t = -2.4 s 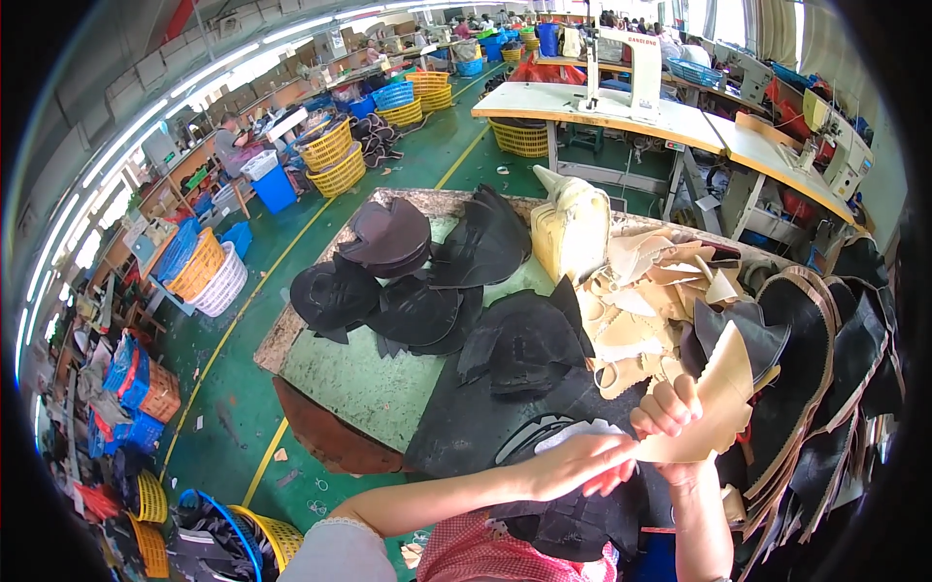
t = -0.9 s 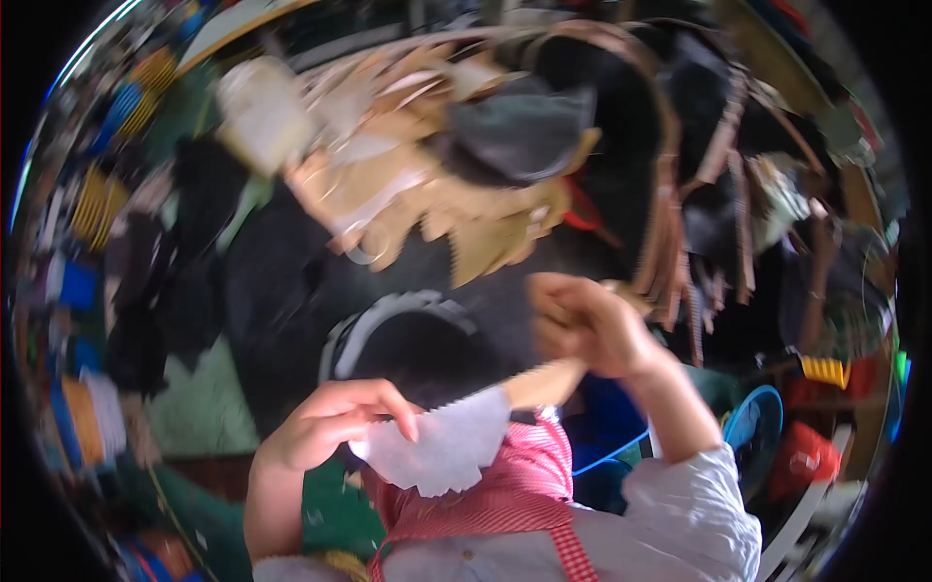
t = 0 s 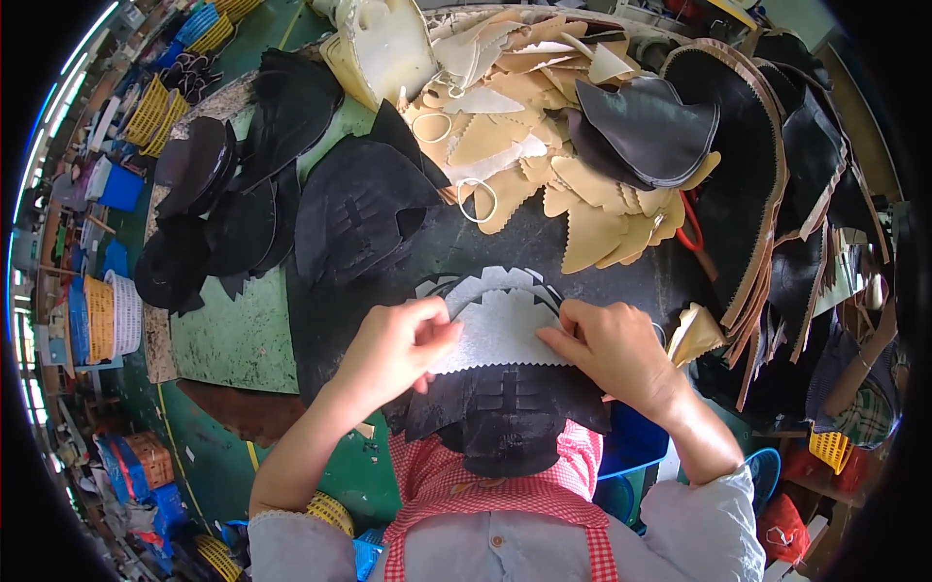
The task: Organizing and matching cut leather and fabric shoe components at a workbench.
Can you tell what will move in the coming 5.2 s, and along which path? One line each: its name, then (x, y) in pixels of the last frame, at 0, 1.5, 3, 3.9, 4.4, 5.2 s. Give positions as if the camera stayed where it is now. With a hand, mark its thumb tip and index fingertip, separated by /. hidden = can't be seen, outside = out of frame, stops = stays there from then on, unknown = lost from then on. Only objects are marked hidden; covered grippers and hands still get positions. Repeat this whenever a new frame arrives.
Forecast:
white serrated fabric piece: hidden (760, 283) hidden (572, 349) (489, 296) (472, 366)
tan backing paper: hidden (691, 263) hidden (634, 362) (621, 376) (632, 393)
left hand: (458, 331)/(434, 343) (526, 223)/(520, 201) (542, 293)/(535, 308) (406, 322)/(488, 332) (447, 299)/(434, 315) (400, 223)/(384, 195)
right hand: (546, 334)/(577, 336) (614, 217)/(602, 183) (586, 316)/(592, 298) (586, 356)/(595, 343) (541, 296)/(558, 301) (433, 259)/(434, 245)

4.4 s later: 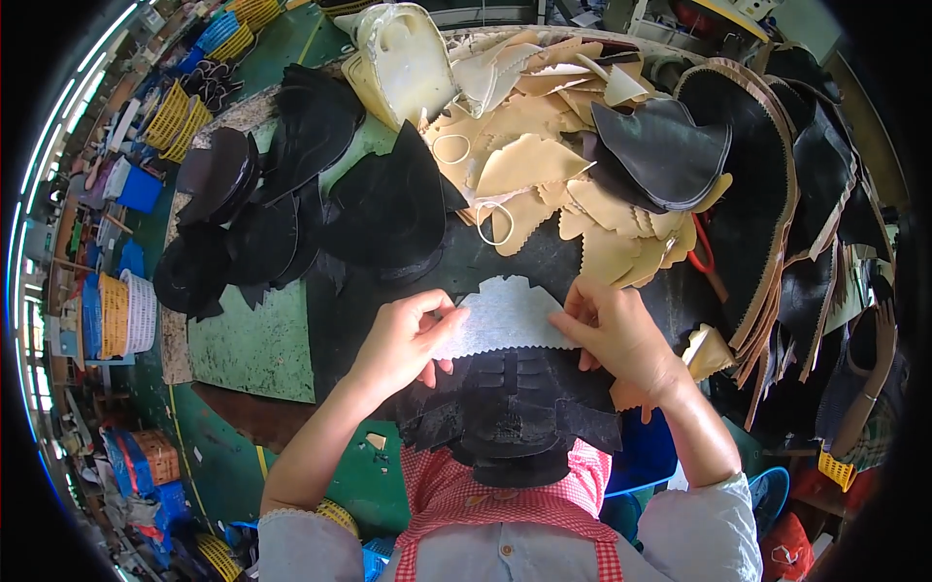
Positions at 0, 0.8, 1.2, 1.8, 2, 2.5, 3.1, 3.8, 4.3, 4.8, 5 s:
white serrated fabric piece: (508, 319) (490, 383) (490, 383) (490, 383) (490, 383) (490, 383) hidden hidden hidden hidden hidden
white serrated fabric piece: hidden hidden hidden hidden hidden hidden (570, 189) (520, 239) (551, 326) (515, 411) (523, 366)
tan backing paper: (631, 396) (640, 412) (640, 412) (640, 412) (640, 412) (640, 412) (640, 412) (640, 412) (640, 412) hidden hidden
tan backing paper: hidden hidden hidden hidden hidden hidden (569, 191) (513, 250) (625, 310) (699, 313) (699, 313)
black leather shoe upper: (387, 204) (387, 204) (387, 204) (392, 203) (402, 199) (350, 184) (518, 389) stops
left hand: (467, 316)/(453, 331) (423, 240)/(408, 213) (405, 254)/(392, 221) (398, 262)/(402, 248) (374, 222)/(372, 208) (253, 210)/(241, 186) (531, 286)/(545, 318) (538, 320)/(534, 323) (516, 354)/(534, 359) (462, 405)/(524, 387) (426, 344)/(517, 346)
right hand: (558, 316)/(573, 321) (454, 277)/(456, 264) (442, 269)/(428, 261) (447, 277)/(442, 274) (440, 276)/(431, 268) (529, 172)/(515, 126) (561, 207)/(574, 177) (555, 322)/(558, 304) (662, 274)/(625, 276) (591, 414)/(597, 378) (596, 368)/(594, 359)

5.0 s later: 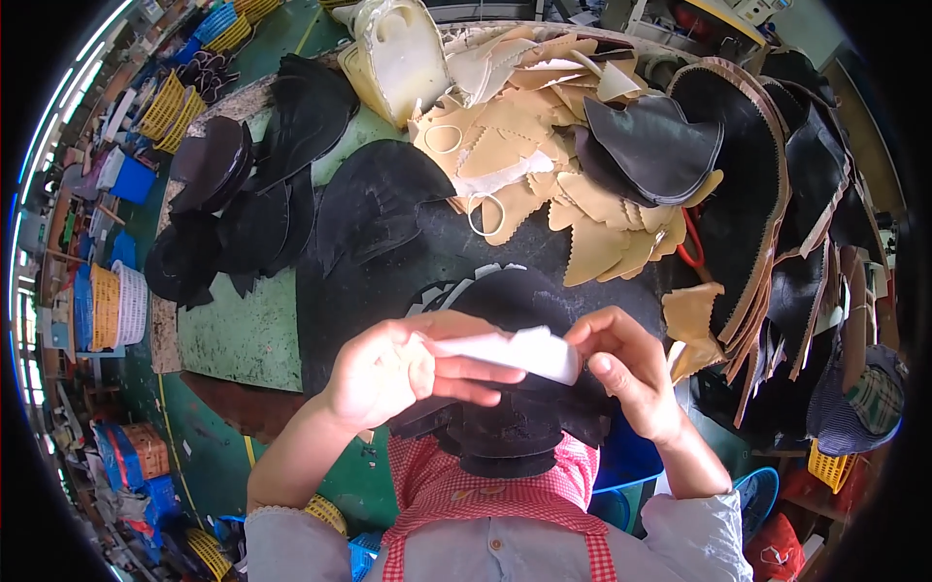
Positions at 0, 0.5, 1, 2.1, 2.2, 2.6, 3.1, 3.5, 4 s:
white serrated fabric piece: (510, 354) (507, 331) (513, 317) (520, 315) (526, 314) (508, 318) hidden hidden hidden
black leather shoe upper: (379, 201) (379, 201) (379, 201) (379, 201) (379, 201) (387, 201) (517, 351) (499, 382) (499, 382)
bunch of tan serrated pieces: hidden hidden hidden hidden hidden (495, 139) (468, 133) (527, 118) (599, 104)
left hand: (410, 327)/(503, 332) (474, 325)/(457, 340) (486, 322)/(468, 314) (502, 373)/(545, 331) (505, 369)/(545, 330) (376, 243)/(382, 201) (503, 418)/(533, 359) (519, 168)/(491, 104) (572, 181)/(554, 105)
right hand: (583, 356)/(582, 347) (554, 322)/(571, 320) (544, 307)/(563, 301) (532, 286)/(542, 275) (536, 269)/(552, 253) (515, 118)/(512, 105) (471, 99)/(477, 99) (554, 90)/(566, 90) (623, 90)/(624, 90)

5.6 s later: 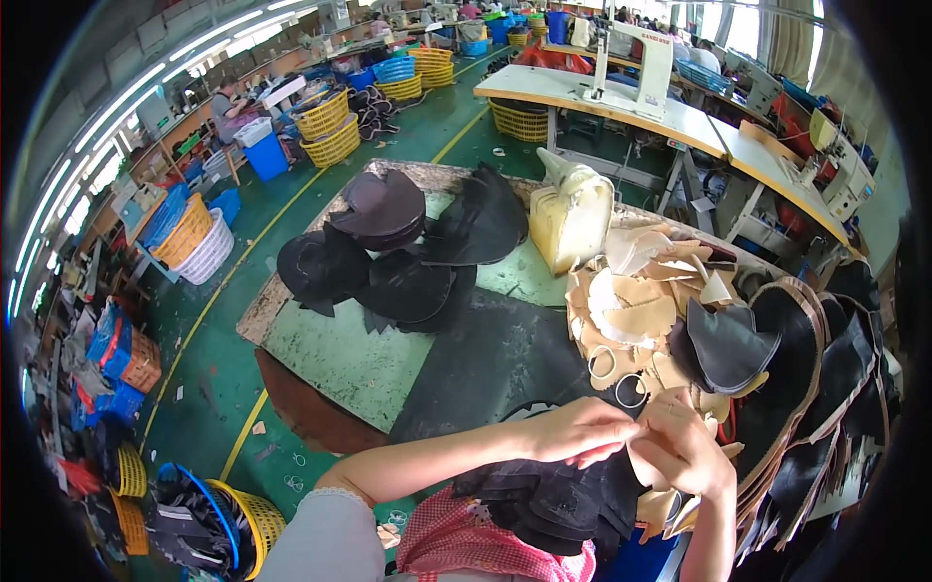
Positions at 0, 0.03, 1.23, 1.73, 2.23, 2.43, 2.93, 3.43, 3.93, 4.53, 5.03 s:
white serrated fabric piece: (652, 454) (652, 451) (625, 463) (579, 501) (594, 432) (592, 431) (539, 454) (433, 346) (492, 301) (524, 377) (508, 430)
tan backing paper: (655, 457) (655, 454) (637, 453) (633, 526) (632, 530) (637, 530) (586, 526) stops
black leather shoe upper: (553, 492) (553, 492) (553, 492) (553, 492) (553, 492) (553, 492) (548, 495) (507, 372) (524, 267) (534, 333) (535, 389)
stack of black leather uppers: (549, 509) (549, 509) (549, 509) (549, 509) (549, 509) (549, 509) (555, 496) (519, 377) (542, 288) stops
glossy dark grey shoe piece: (731, 346) (731, 346) (731, 346) (731, 346) (731, 346) (731, 346) (731, 346) (731, 346) (730, 326) (640, 373) (590, 404)
left hand: (631, 421)/(612, 450) (631, 423)/(613, 451) (618, 463)/(616, 456) (559, 454)/(600, 466) (563, 419)/(542, 432) (562, 425)/(537, 432) (548, 457)/(544, 417) (444, 333)/(457, 316) (467, 309)/(470, 330) (505, 407)/(547, 373) (563, 459)/(564, 455)
right hand: (634, 444)/(641, 431) (635, 444)/(643, 429) (663, 453)/(655, 448) (622, 509)/(636, 480) (619, 441)/(630, 464) (612, 439)/(628, 456) (562, 487)/(601, 443) (685, 456)/(685, 443) (730, 362)/(733, 355) (626, 412)/(628, 406) (583, 462)/(584, 451)

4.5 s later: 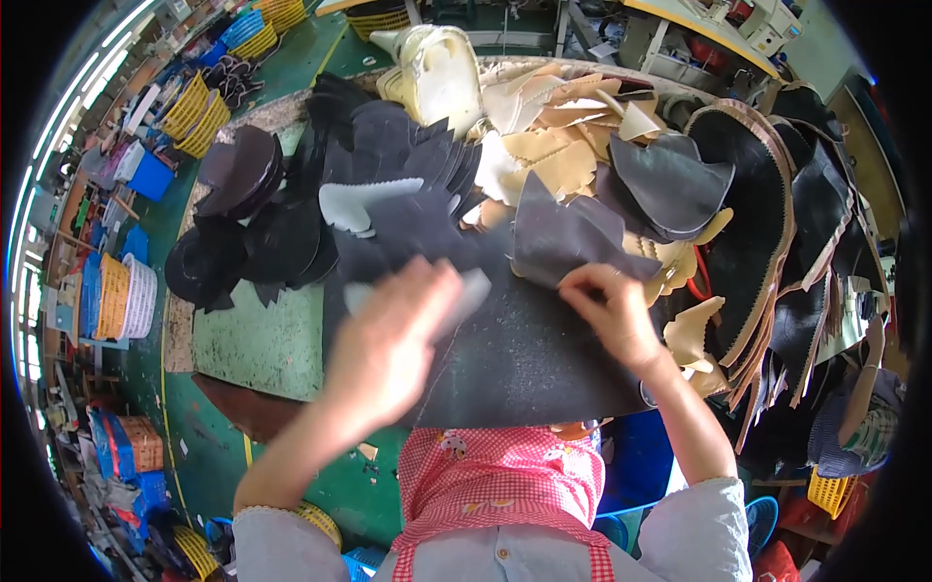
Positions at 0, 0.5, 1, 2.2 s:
white serrated fabric piece: (422, 297) (430, 365) stops
black leather shoe upper: (415, 240) (433, 311) stops
glossy dark grey shoe piece: (571, 242) (515, 302) (524, 314) (534, 377)
left hand: (421, 337)/(449, 282) (509, 376)/(508, 370) (519, 392)/(522, 377) (513, 333)/(504, 353)
right hand: (569, 293)/(569, 285) (531, 375)/(527, 362) (543, 392)/(538, 378) (574, 341)/(578, 329)

